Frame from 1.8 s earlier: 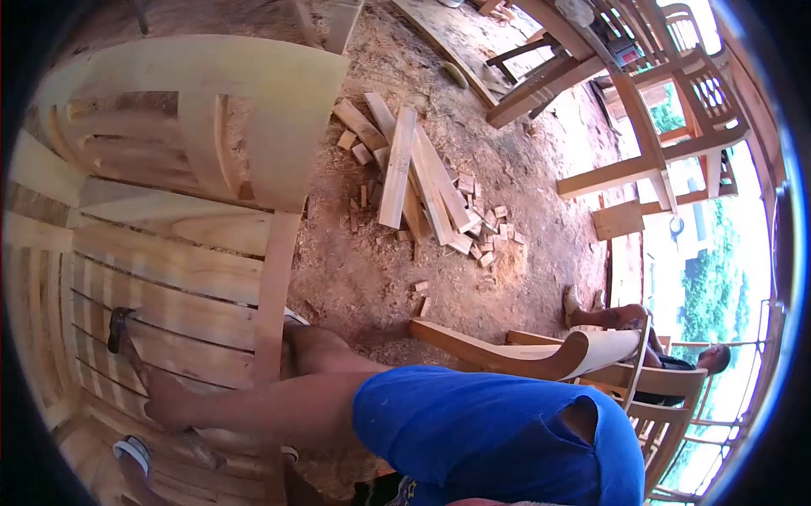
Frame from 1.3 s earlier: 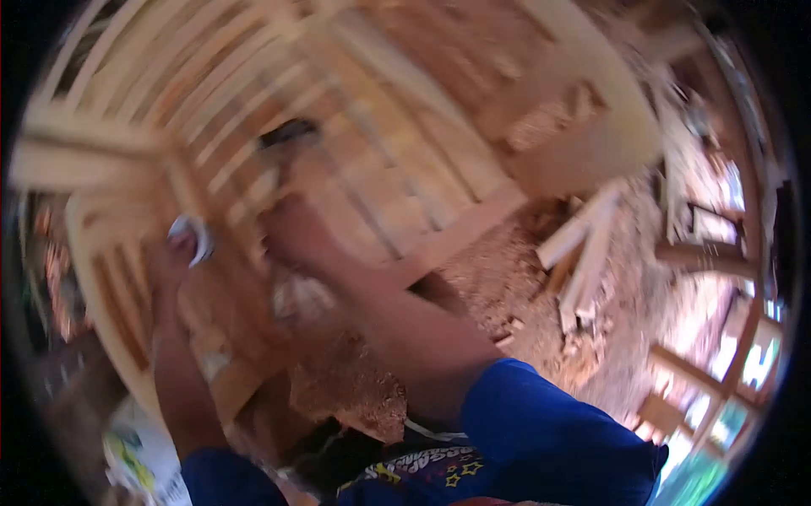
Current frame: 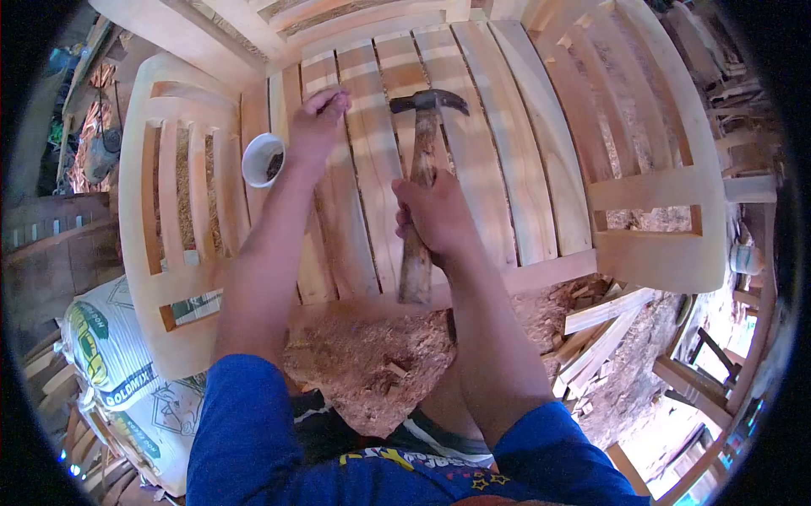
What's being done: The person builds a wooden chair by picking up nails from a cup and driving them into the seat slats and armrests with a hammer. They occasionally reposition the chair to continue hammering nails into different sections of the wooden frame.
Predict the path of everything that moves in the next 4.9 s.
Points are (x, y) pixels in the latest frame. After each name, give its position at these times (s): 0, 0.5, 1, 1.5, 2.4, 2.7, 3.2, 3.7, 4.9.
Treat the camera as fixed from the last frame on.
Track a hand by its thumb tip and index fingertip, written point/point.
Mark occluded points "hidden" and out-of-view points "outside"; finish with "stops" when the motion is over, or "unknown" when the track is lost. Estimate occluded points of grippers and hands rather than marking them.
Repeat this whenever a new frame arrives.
claw hammer with wooden handle: (422, 177) (475, 120) (429, 75) (426, 48) (417, 77) (416, 47) (412, 79) (416, 70) (424, 75)
small metal nail: (345, 116) (378, 48) hidden hidden hidden hidden hidden hidden hidden
left hand: (345, 98)/(347, 94) (375, 31)/(371, 29) (377, 35)/(373, 34) (387, 68)/(372, 59) (388, 74)/(376, 79) (389, 78)/(377, 83) (388, 78)/(377, 82) (387, 73)/(378, 75) (391, 82)/(380, 87)
right hand: (395, 183)/(408, 190) (456, 153)/(468, 151) (410, 87)/(429, 73) (396, 62)/(421, 58) (406, 86)/(425, 77) (382, 69)/(408, 61) (403, 90)/(424, 78) (408, 79)/(425, 72) (413, 81)/(429, 68)

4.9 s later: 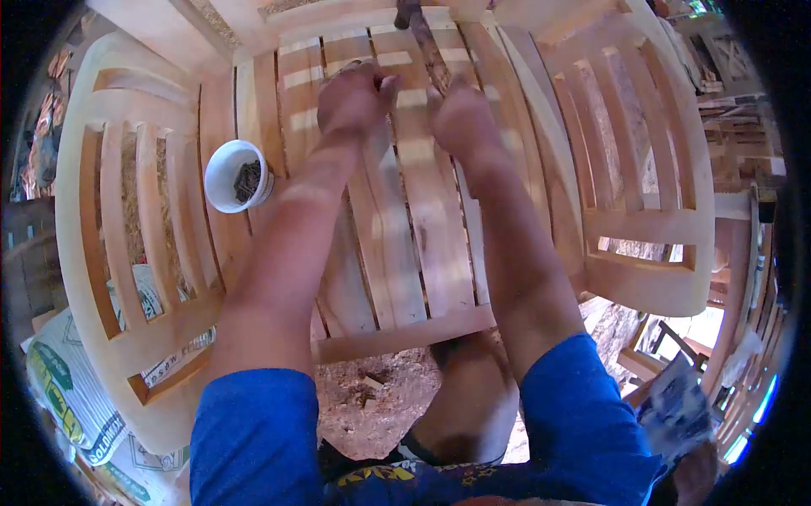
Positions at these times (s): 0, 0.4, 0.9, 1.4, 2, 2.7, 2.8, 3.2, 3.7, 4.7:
claw hammer with wooden handle: (441, 82) (442, 68) (455, 64) (456, 111) (507, 128) (501, 122) (501, 123) (501, 117) (485, 113) (497, 81)
left hand: (395, 84)/(376, 88) (393, 80)/(374, 81) (391, 72)/(379, 67) (368, 73)/(366, 59) (360, 70)/(359, 59) (426, 14)/(422, 6) (416, 14)/(421, 6) (423, 15)/(423, 13) (408, 17)/(415, 11) (446, 88)/(404, 48)
right hand: (426, 88)/(447, 75) (431, 79)/(454, 72) (443, 90)/(462, 83) (450, 122)/(462, 117) (495, 119)/(493, 122) (490, 112)/(485, 112) (490, 113)/(485, 113) (485, 109)/(489, 115) (466, 114)/(472, 112) (485, 81)/(513, 48)

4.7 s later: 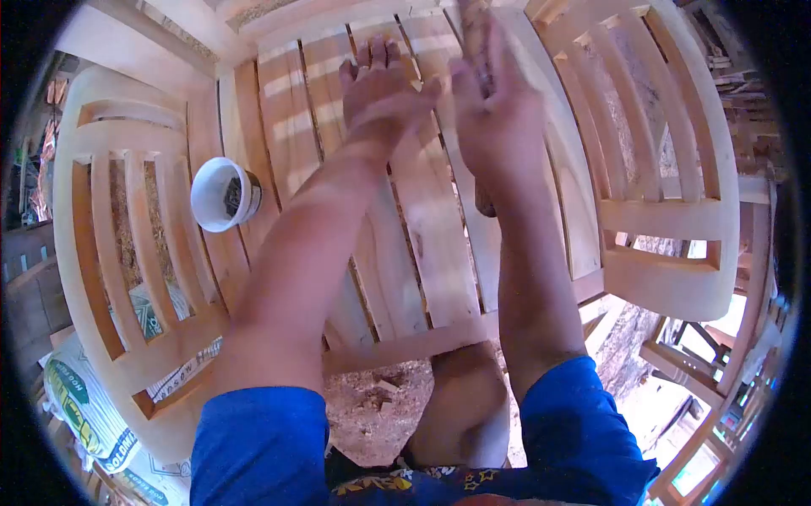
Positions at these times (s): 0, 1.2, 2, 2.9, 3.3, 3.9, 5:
claw hammer with wooden handle: (479, 63) (457, 60) (458, 58) (486, 59) (480, 65) (510, 116) (523, 74)
left hand: (433, 78)/(384, 40) (415, 72)/(370, 42) (410, 71)/(374, 43) (424, 77)/(378, 46) (423, 72)/(380, 39) (423, 51)/(398, 34) (429, 87)/(376, 42)
right hand: (464, 65)/(494, 24) (452, 79)/(467, 41) (451, 74)/(461, 39) (477, 55)/(492, 18) (474, 71)/(483, 38) (502, 120)/(513, 94) (496, 73)/(512, 17)

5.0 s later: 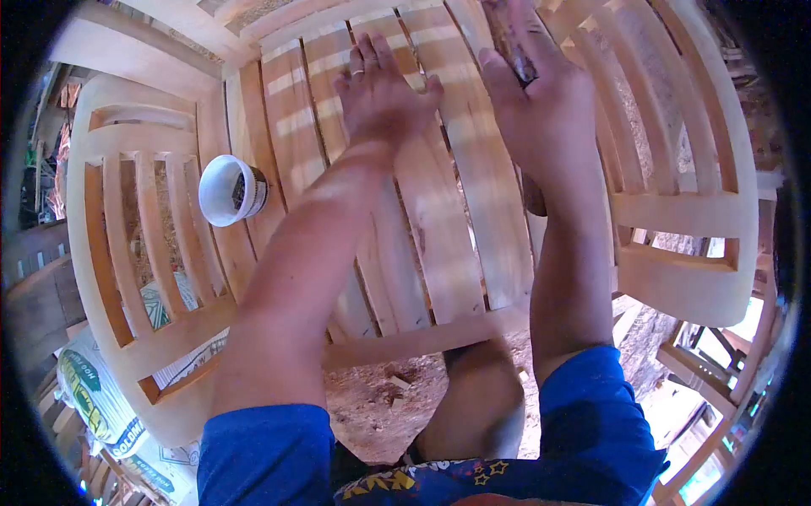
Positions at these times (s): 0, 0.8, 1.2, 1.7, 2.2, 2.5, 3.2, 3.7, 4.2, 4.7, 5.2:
claw hammer with wooden handle: (514, 57) (528, 111) (542, 108) (531, 110) (530, 108) (535, 111) (542, 109) (549, 116) (560, 84) (562, 66) (595, 58)
left hand: (429, 79)/(374, 36) (434, 45)/(413, 9) (210, 171)/(202, 168) (236, 192)/(226, 185) (223, 180)/(221, 175) (225, 182)/(229, 179) (420, 27)/(412, 17) outside outside outside (485, 57)/(447, 39)
right hand: (486, 58)/outside (518, 122)/(537, 79) (535, 129)/(552, 87) (527, 126)/(543, 88) (521, 124)/(540, 85) (529, 126)/(546, 88) (529, 114)/(565, 81) (530, 118)/(566, 78) (544, 82)/(578, 34) (541, 60)/(566, 9) (561, 42)/outside

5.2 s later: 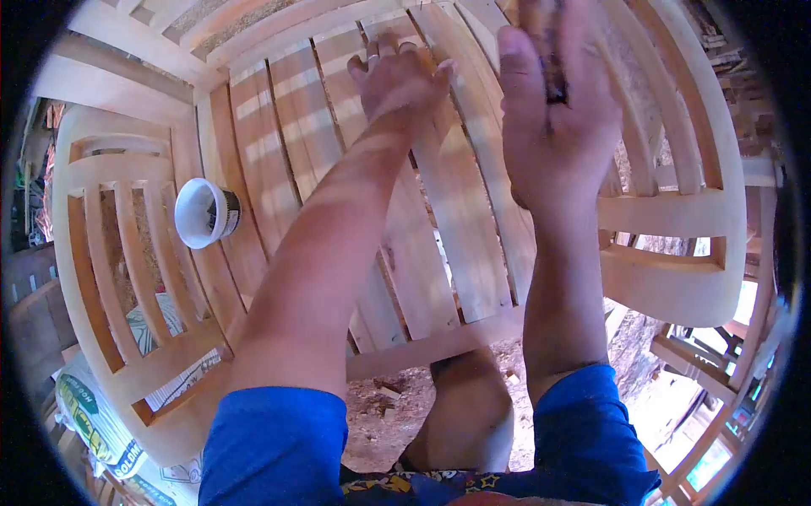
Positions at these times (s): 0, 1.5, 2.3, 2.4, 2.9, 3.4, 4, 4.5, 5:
claw hammer with wooden handle: (550, 61) (475, 55) (485, 53) (502, 41) (498, 91) (504, 101) (511, 108) (531, 107) (552, 108)
left hand: (448, 66)/(410, 49) (445, 61)/(406, 50) (447, 64)/(402, 34) (445, 59)/(398, 32) (447, 66)/(411, 44) (179, 208)/(171, 195) (201, 212)/(199, 210) (355, 74)/(340, 47) outside
right hand: (510, 48)/outside (465, 57)/(477, 26) (482, 54)/(491, 23) (491, 43)/(500, 11) (489, 99)/(501, 58) (498, 117)/(509, 77) (503, 117)/(524, 77) (520, 110)/(546, 75) (543, 110)/(576, 71)

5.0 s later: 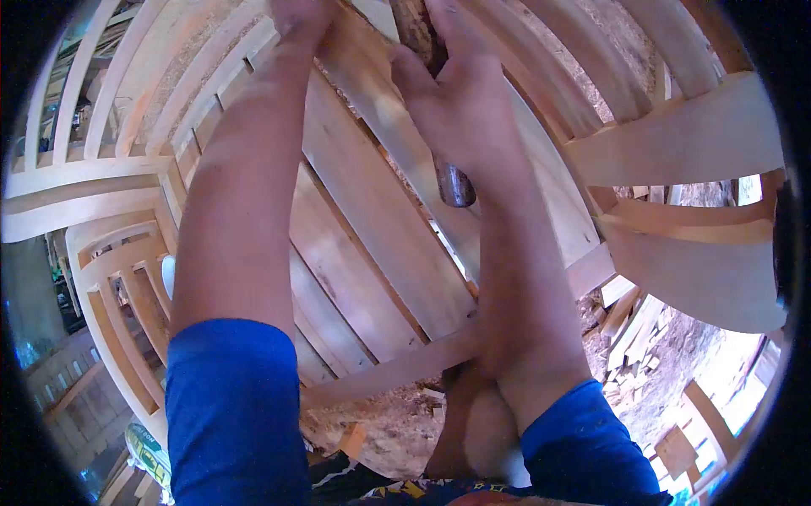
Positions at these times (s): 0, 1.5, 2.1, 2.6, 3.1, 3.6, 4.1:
claw hammer with wooden handle: (424, 48) outside (359, 15) outside outside outside (349, 6)
left hand: outside (376, 36)/(293, 24) (374, 34)/(291, 24) (325, 46)/(309, 24) (311, 50)/(302, 28) (311, 48)/(300, 29) (318, 47)/(308, 25)
right hand: (410, 59)/outside outside (345, 20)/(365, 13) (322, 3)/outside outside (276, 3)/outside (340, 25)/outside

